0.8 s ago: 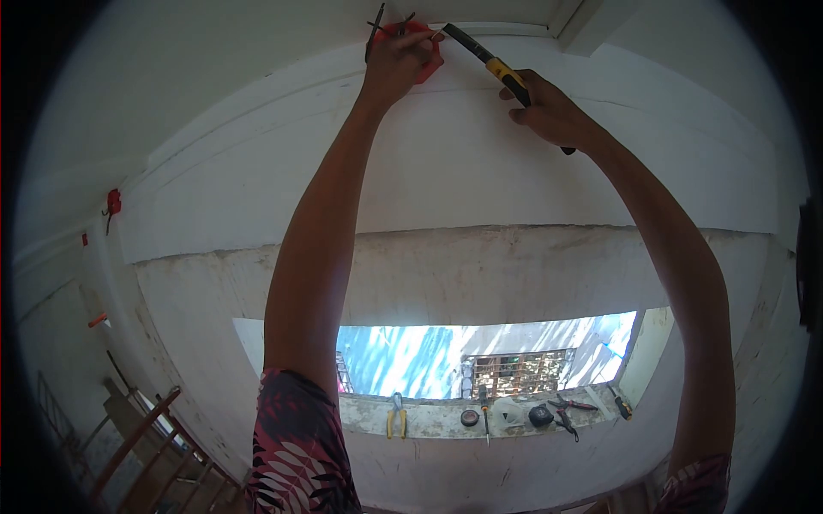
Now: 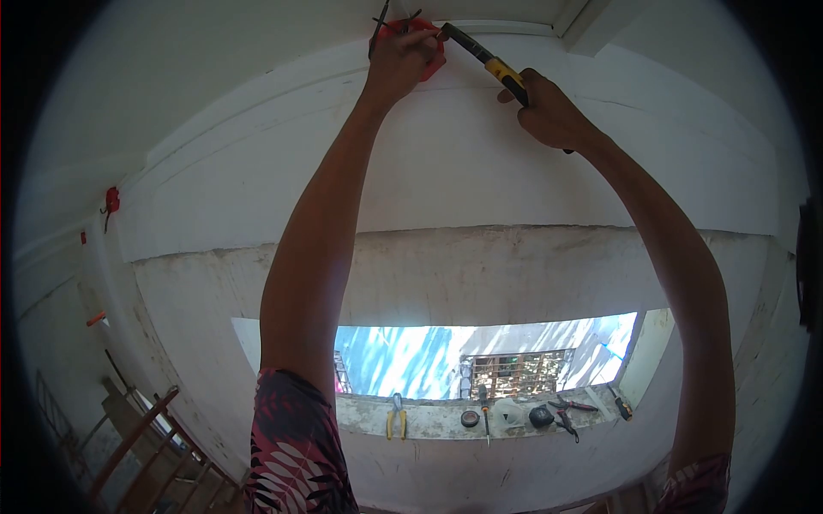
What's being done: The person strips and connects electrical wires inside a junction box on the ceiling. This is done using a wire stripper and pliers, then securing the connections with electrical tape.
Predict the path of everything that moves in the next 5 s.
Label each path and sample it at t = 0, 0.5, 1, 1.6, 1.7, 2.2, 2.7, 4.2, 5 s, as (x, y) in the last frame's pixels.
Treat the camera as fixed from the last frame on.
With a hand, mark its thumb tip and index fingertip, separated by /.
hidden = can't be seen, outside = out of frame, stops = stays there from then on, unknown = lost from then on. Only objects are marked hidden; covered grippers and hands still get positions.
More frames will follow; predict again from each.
yellow-handled combination pliers: (503, 73) (510, 73) (507, 96) (501, 96) (503, 96) (537, 98) (537, 69) (533, 66) (532, 60)
black electrical wires: (435, 36) (440, 40) (444, 43) (440, 43) (441, 43) (437, 58) (440, 77) stops
left hand: (429, 42)/(440, 39) (427, 37)/(437, 32) (438, 53)/(446, 38) (432, 51)/(444, 41) (432, 51)/(443, 41) (446, 62)/(452, 60) (440, 86)/(444, 70) (441, 86)/(448, 70) (433, 81)/(439, 73)
right hand: (529, 112)/(516, 98) (544, 110)/(532, 94) (539, 134)/(504, 122) (524, 124)/(504, 121) (522, 123)/(507, 121) (578, 136)/(553, 109) (583, 85)/(551, 65) (575, 74)/(545, 53) (564, 76)/(563, 63)

